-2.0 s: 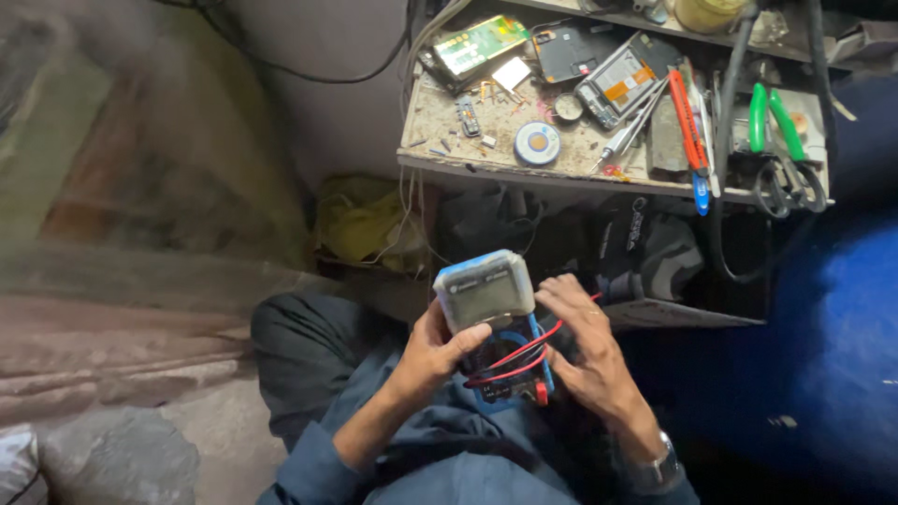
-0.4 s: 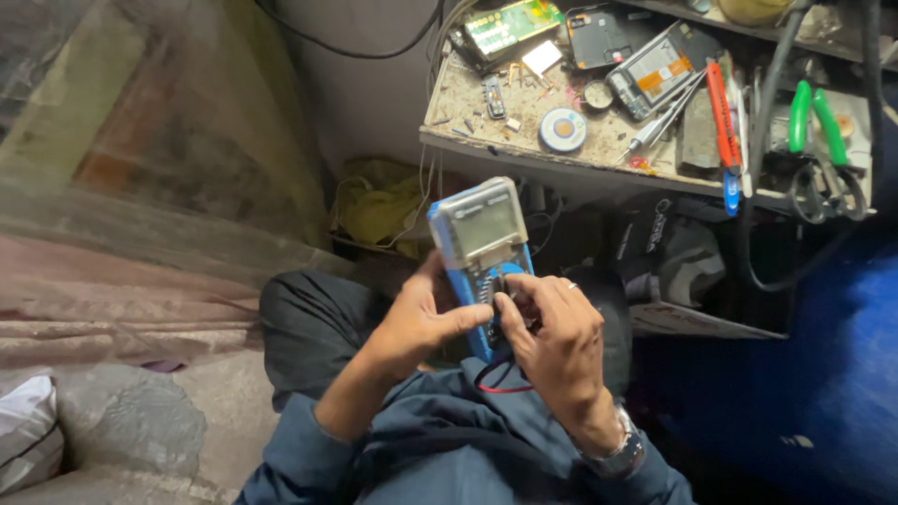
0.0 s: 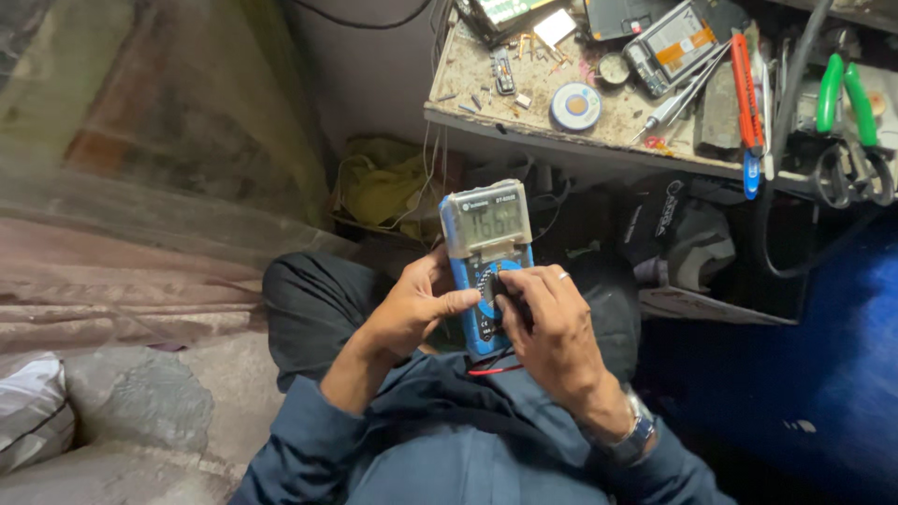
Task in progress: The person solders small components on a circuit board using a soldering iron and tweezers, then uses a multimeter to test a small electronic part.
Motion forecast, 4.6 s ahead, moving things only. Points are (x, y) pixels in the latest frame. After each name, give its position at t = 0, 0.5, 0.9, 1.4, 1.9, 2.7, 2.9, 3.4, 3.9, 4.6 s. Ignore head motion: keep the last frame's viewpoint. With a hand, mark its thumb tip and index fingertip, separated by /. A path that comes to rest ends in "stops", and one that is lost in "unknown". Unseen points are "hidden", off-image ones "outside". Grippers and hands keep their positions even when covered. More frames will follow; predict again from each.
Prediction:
blue digital multimeter: (490, 269) (495, 275) (501, 275) (503, 273) (449, 228) outside outside outside outside (842, 78)
red test probe with lead: hidden hidden hidden hidden (546, 357) (636, 421) (643, 341) (621, 295) (680, 348) (538, 284)
black test probe with lead: hidden hidden hidden hidden (472, 321) (554, 335) (578, 340) (642, 351) (605, 313) (552, 260)
left hand: (475, 300)/(483, 245) (471, 299)/(486, 252) (474, 297)/(491, 251) (475, 295)/(493, 247) (433, 263)/(443, 200) (604, 474)/(634, 411) (673, 419)/(695, 338) (592, 324)/(612, 288) (684, 385)/(704, 382) (535, 310)/(546, 243)
right hand: (502, 301)/(503, 275) (524, 322)/(490, 290) (528, 322)/(492, 289) (525, 329)/(491, 292) (533, 292)/(529, 265) outside outside outside outside (825, 102)/(838, 127)

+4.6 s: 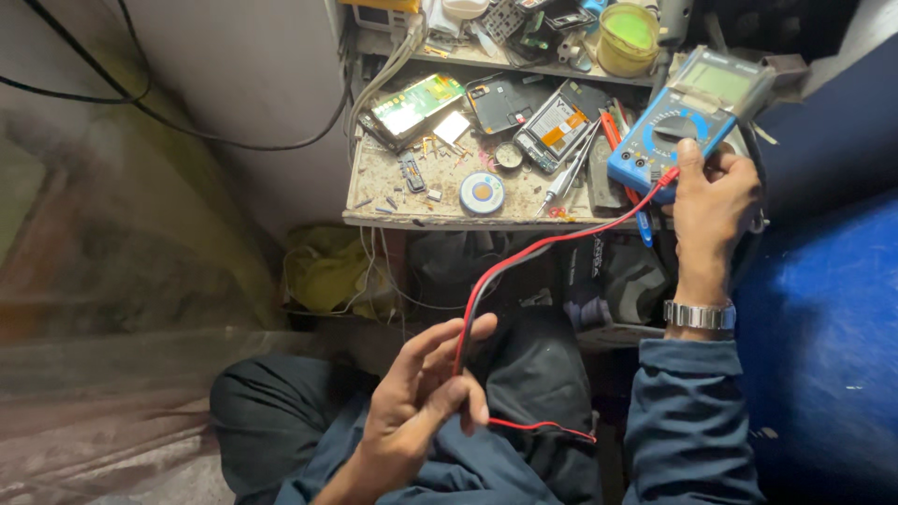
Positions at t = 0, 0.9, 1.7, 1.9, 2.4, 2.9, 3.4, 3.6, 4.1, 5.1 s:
red test probe with lead: (460, 362) (493, 330) (507, 327) (494, 320) (461, 342) (460, 333) (470, 160) (461, 158) stops
black test probe with lead: (469, 337) (492, 302) (503, 366) (509, 369) (450, 376) (432, 322) (321, 171) (337, 148) (355, 147) (359, 151)
left hand: (462, 387)/(461, 322) (489, 327)/(505, 291) (456, 395)/(453, 363) (476, 388)/(458, 319) (448, 359)/(455, 335) (427, 309)/(419, 282) (340, 175)/(345, 157) (353, 151)/(367, 151) (384, 164)/(382, 153) (391, 168)/(387, 161)
right hand: (683, 144)/(702, 160) (498, 414)/(507, 364) (695, 379)/(624, 348) (602, 383)/(624, 359) (494, 349)/(504, 320) (458, 300)/(458, 284) (448, 158)/(457, 153) (438, 153)/(447, 152) (438, 158)/(448, 159) (436, 162)/(444, 161)

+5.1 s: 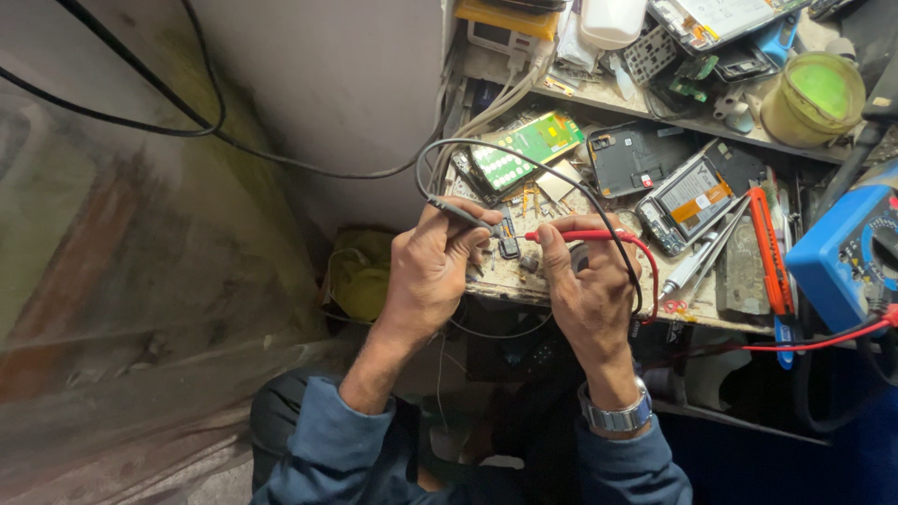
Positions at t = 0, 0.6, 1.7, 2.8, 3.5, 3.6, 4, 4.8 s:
blue digital multimeter: (856, 250) (856, 250) (856, 250) (882, 245) (879, 469) (682, 501) (577, 504) (569, 474)
red test probe with lead: (570, 236) (562, 236) (677, 323) hidden hidden hidden hidden hidden
black test probe with lead: (460, 215) (453, 213) (461, 247) outside outside outside hidden hidden
left hand: (487, 228)/(484, 218) (483, 223)/(483, 208) (485, 252)/(490, 236) outside outside/(570, 471) outside/(595, 468) (552, 472)/(573, 437) (548, 480)/(546, 429)
right hand: (544, 230)/(552, 228) (530, 230)/(537, 226) (612, 275)/(620, 260) (869, 269)/(851, 273) outside/(858, 475) outside/(711, 497) outside outside

